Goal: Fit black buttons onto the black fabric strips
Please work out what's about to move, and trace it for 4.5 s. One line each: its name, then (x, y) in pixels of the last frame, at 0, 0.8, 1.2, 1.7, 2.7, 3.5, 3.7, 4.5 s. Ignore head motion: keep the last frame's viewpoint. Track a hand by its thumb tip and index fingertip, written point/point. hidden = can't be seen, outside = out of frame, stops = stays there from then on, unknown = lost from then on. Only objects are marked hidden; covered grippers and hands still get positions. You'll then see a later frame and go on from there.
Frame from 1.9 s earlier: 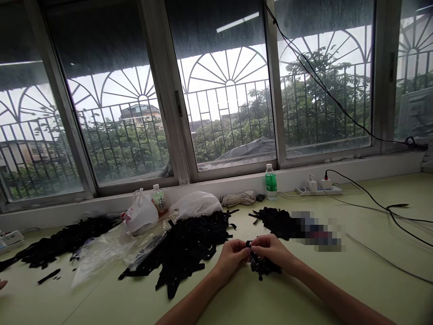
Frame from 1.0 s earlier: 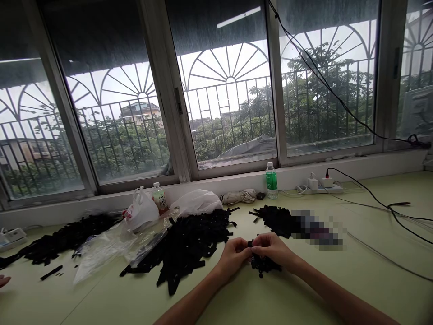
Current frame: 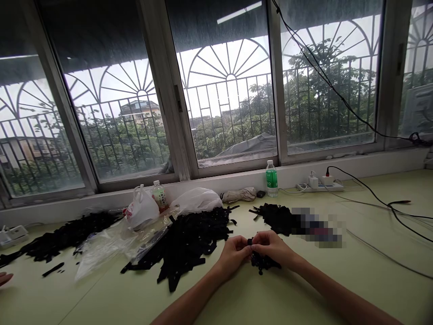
left hand: (256, 247)/(251, 249) (256, 247)/(251, 249) (256, 248)/(251, 250) (257, 250)/(252, 251) (249, 240)/(246, 242) (253, 248)/(250, 249) stops

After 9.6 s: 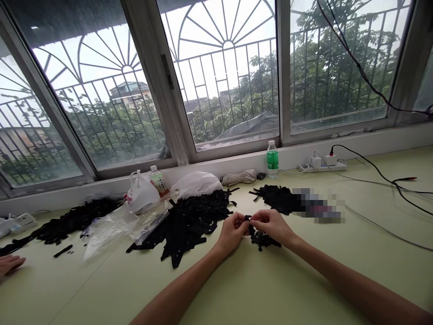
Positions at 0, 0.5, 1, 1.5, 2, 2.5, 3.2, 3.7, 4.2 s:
black fabric strip: (248, 219) (231, 220) hidden hidden hidden hidden hidden hidden hidden
left hand: (251, 221)/(246, 223) (224, 211)/(217, 205) (239, 218)/(240, 208) (250, 233)/(255, 231) (249, 232)/(255, 231) (249, 229)/(255, 230) (245, 227)/(246, 229) (243, 228)/(247, 228) (243, 226)/(241, 228)
right hand: (251, 222)/(252, 223) (269, 216)/(268, 217) (271, 215)/(267, 215) (273, 211)/(271, 214) (283, 204)/(279, 204) (285, 207)/(283, 209) (281, 192)/(281, 192) (272, 198)/(272, 191) (270, 198)/(268, 199)

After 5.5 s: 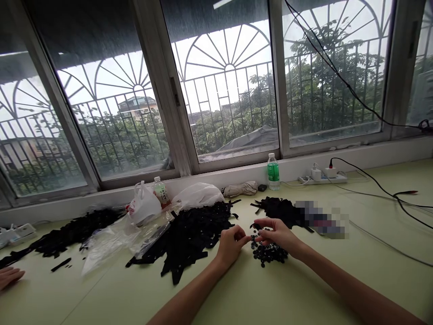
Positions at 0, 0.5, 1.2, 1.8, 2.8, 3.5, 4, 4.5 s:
black fabric strip: (257, 227) (254, 231) (248, 233) (246, 231) (251, 235) (247, 231) (244, 230) (240, 228)
left hand: (251, 238)/(247, 241) (249, 234)/(251, 233) (255, 240)/(251, 240) (253, 238)/(249, 239) (254, 241)/(251, 238) (254, 240)/(251, 237) (251, 234)/(249, 232) (245, 229)/(243, 229)
right hand: (257, 232)/(254, 222) (252, 237)/(248, 224) (248, 244)/(243, 229) (248, 245)/(242, 227) (251, 244)/(243, 231) (254, 245)/(241, 228) (260, 240)/(251, 233) (262, 230)/(257, 233)

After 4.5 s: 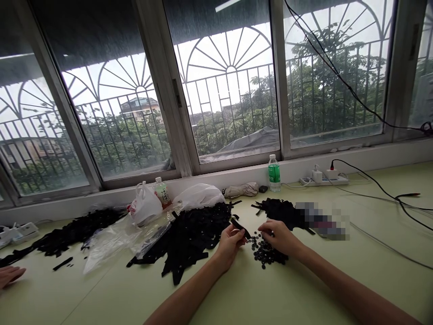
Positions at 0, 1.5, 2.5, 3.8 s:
black fabric strip: (241, 228) (246, 233) (245, 232) (249, 234)
left hand: (246, 230)/(244, 230) (253, 236)/(252, 234) (251, 234)/(249, 233) (257, 239)/(255, 237)
right hand: (262, 231)/(257, 234) (260, 242)/(259, 245) (263, 244)/(261, 246) (255, 239)/(254, 236)

